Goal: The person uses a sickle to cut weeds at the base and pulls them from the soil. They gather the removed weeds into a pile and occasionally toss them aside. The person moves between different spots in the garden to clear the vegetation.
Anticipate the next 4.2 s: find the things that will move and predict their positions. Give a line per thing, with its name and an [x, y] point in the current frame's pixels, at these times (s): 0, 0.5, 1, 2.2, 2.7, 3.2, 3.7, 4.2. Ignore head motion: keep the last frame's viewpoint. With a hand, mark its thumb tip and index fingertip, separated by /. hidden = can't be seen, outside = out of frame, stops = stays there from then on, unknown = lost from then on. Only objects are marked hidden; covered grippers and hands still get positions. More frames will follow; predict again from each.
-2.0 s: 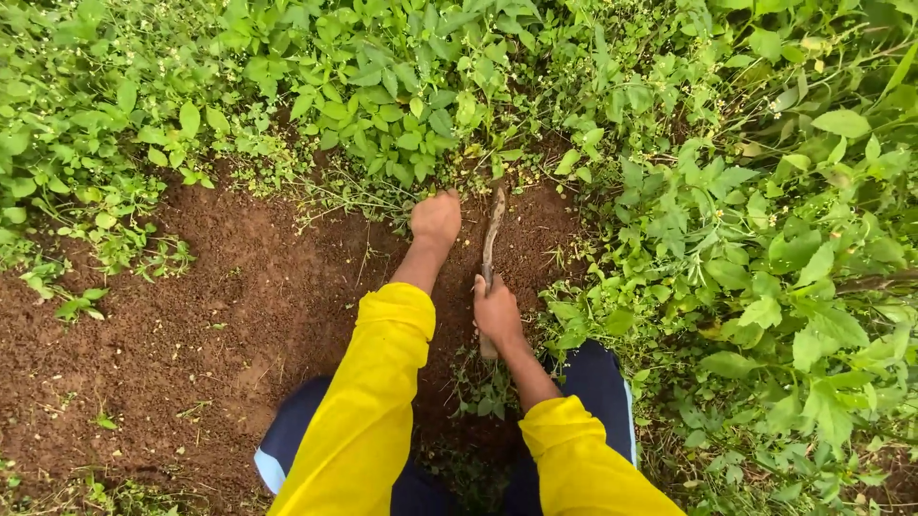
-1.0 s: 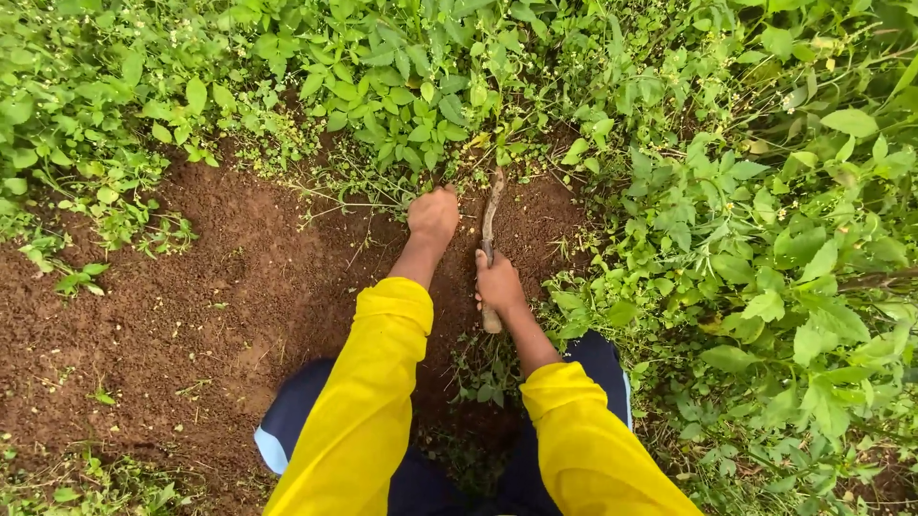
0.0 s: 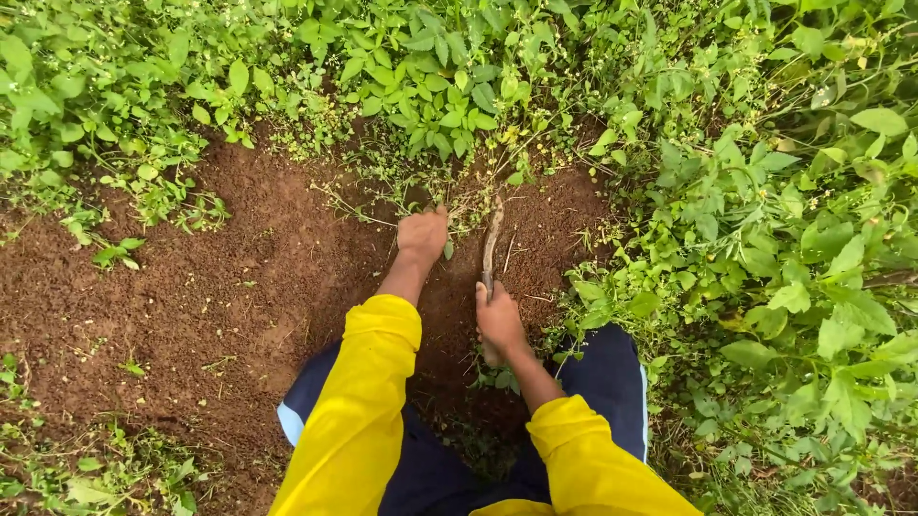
sickle with wooden handle: [489, 251] [545, 267] [489, 239] [450, 229] [434, 237] [419, 220] [417, 213] [426, 233]
bunch of thin flowering weeds: [399, 212] [364, 224] [319, 226] stops
left hand: [440, 222]/[436, 223] [380, 235]/[379, 229] [418, 209]/[414, 169] [405, 204]/[407, 201] [387, 205]/[387, 205] [393, 215]/[394, 215] [380, 224]/[382, 220] [382, 231]/[386, 230]
right hand: [479, 287]/[482, 293] [524, 301]/[523, 310] [473, 267]/[476, 276] [439, 263]/[443, 274] [424, 265]/[426, 280] [414, 251]/[418, 266] [412, 246]/[419, 259] [421, 268]/[428, 282]

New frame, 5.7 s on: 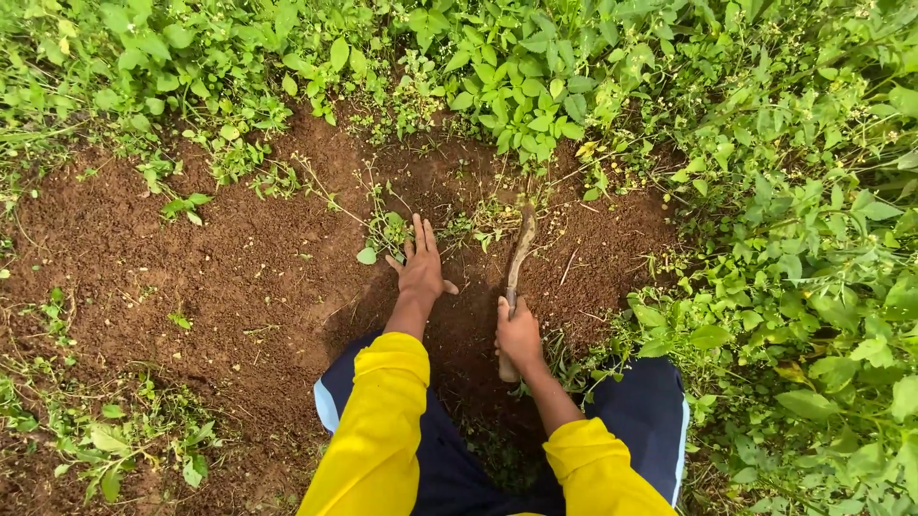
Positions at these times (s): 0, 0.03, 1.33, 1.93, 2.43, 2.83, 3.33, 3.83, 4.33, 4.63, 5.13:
sickle with wooden handle: [515, 265] [516, 263] [565, 284] [541, 257] [540, 256] [528, 277] [527, 240] [513, 242] [545, 262] [496, 246] [494, 234]
bunch of thin flowering weeds: [382, 229] [382, 229] [426, 178] [442, 183] [442, 183] [442, 183] [442, 183] [442, 183] [442, 183] [407, 217] [462, 257]
left hand: [455, 289]/[427, 220] [456, 289]/[427, 220] [511, 242]/[477, 172] [490, 205]/[495, 189] [484, 214]/[488, 199] [463, 221]/[458, 205] [474, 212]/[464, 210] [471, 235]/[463, 233] [477, 244]/[464, 227] [452, 244]/[406, 210] [472, 294]/[469, 270]
right hand: [500, 295]/[501, 307] [500, 296]/[501, 308] [541, 323]/[534, 337] [525, 285]/[525, 297] [521, 287]/[522, 302] [515, 312]/[513, 326] [511, 273]/[512, 286] [500, 277]/[501, 285] [526, 297]/[524, 310] [487, 280]/[486, 293] [487, 268]/[487, 278]

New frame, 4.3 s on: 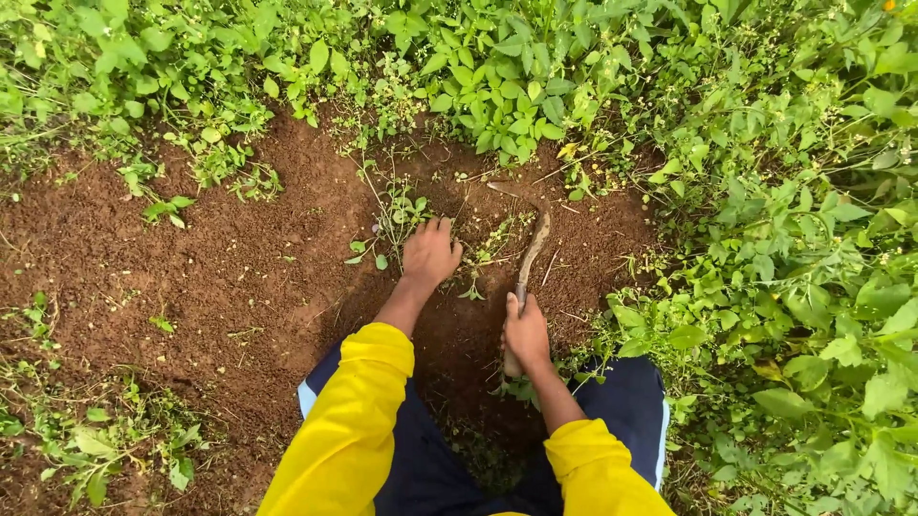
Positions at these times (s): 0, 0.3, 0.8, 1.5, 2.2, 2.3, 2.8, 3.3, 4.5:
sickle with wooden handle: [526, 264] [478, 248] [476, 236] [462, 290] [511, 280] [504, 310] [566, 268] [530, 298] [596, 215]
bunch of thin flowering weeds: [399, 212] [383, 220] [443, 259] [425, 281] [464, 346] [468, 359] stops
left hand: [459, 246]/[446, 229] [433, 247]/[388, 213] [455, 296]/[452, 272] [391, 276]/[377, 246] [449, 323]/[471, 307] [431, 296]/[444, 272] [424, 308]/[410, 246] stops
right hand: [507, 298]/[507, 311] [469, 282]/[469, 294] [470, 270]/[470, 279] [458, 326]/[460, 336] [499, 307]/[499, 320] [494, 343]/[493, 355] [546, 295]/[542, 304] [509, 330]/[506, 342] [571, 247]/[567, 259]

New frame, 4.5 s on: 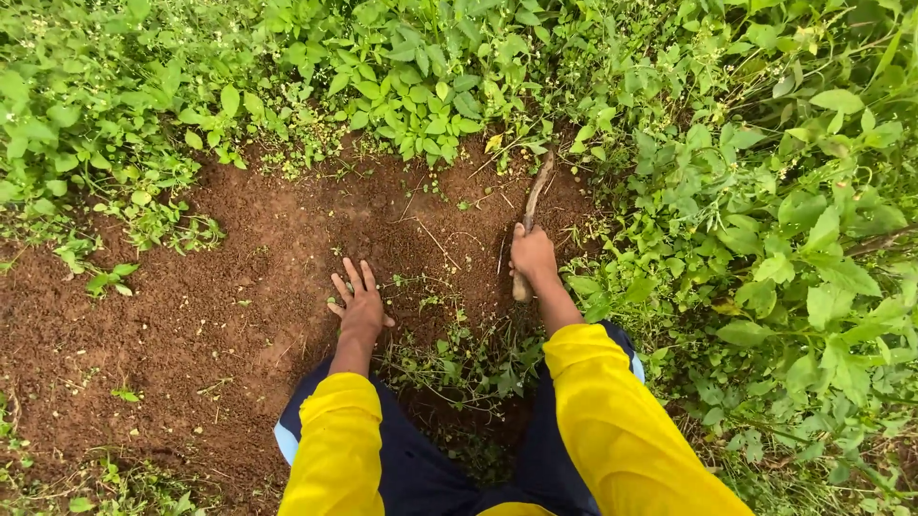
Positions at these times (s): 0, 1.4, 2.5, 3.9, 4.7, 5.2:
sickle with wooden handle: [534, 198] [489, 295] [565, 206] [534, 229] [478, 278] [459, 271]
long-stemmed leafy weed: [631, 122] [631, 122] [636, 100] [587, 272] [501, 352] [534, 356]
right hand: [516, 233]/[518, 246] [478, 333]/[480, 343] [546, 231]/[540, 244] [516, 257]/[511, 269] [483, 328]/[495, 319] [523, 318]/[523, 290]

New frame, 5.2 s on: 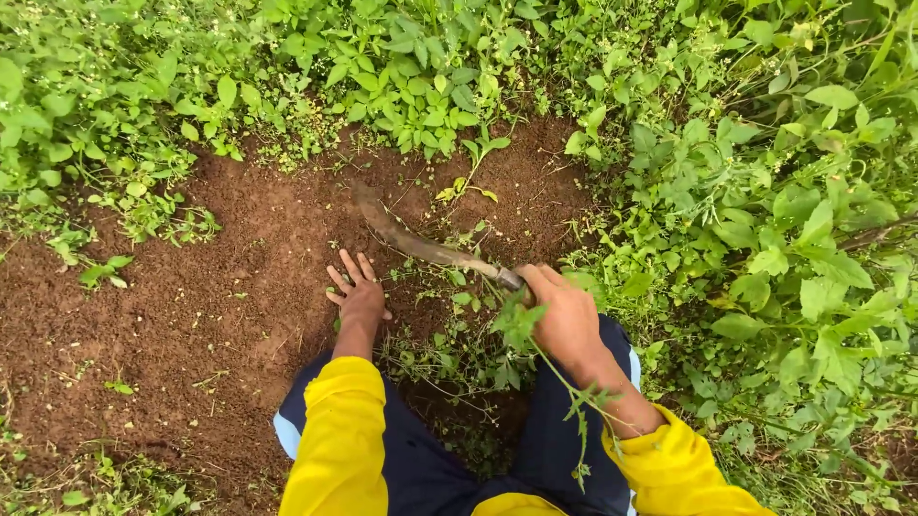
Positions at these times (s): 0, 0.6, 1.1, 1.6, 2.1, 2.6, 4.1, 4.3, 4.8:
sickle with wooden handle: [456, 258] [484, 237] [565, 197] [742, 48] [540, 113] [591, 115] [547, 177] [542, 168] [520, 169]
long-stemmed leafy weed: [531, 341] [506, 327] [534, 318] [576, 324] [594, 400] [486, 363] [483, 346] stops
small weed with yellow leaves: [470, 175] [446, 180] [484, 237] stops
left hand: [388, 318]/[359, 258] [388, 319]/[360, 258] [390, 318]/[361, 254] [373, 318]/[360, 251] [586, 370]/[581, 306] [486, 346]/[503, 348] [422, 244]/[411, 220] stops
right hand: [520, 305]/[521, 277] [489, 268]/[493, 283] [560, 241]/[576, 249] [706, 115]/[720, 129] [537, 161]/[537, 173] [576, 178]/[582, 190] [537, 202]/[531, 221] [530, 195]/[524, 215] [511, 186]/[504, 206]

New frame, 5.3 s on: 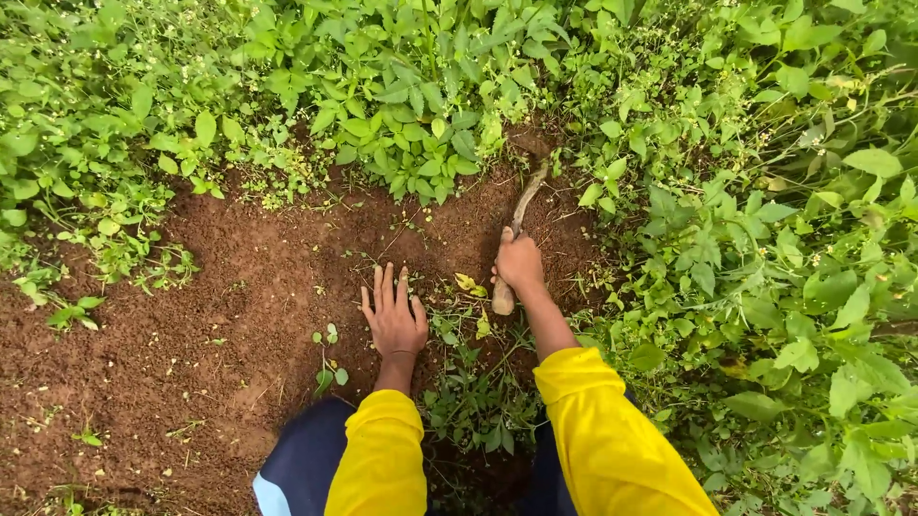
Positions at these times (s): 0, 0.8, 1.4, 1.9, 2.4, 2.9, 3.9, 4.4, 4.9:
sickle with wooden handle: [521, 209] [527, 205] [499, 227] [488, 251] [474, 230] [472, 228] [480, 250] [480, 253] [471, 246]
broad-leaved weed sprig: [442, 172] [442, 172] [442, 172] [442, 172] [427, 200] [433, 203] [420, 225] stops
right hand: [505, 232]/[504, 250] [512, 230]/[516, 245] [484, 254]/[486, 268] [471, 276]/[474, 289] [462, 258]/[465, 274] [458, 252]/[471, 264] [467, 276]/[480, 286] [465, 280]/[476, 291] [459, 270]/[468, 286]

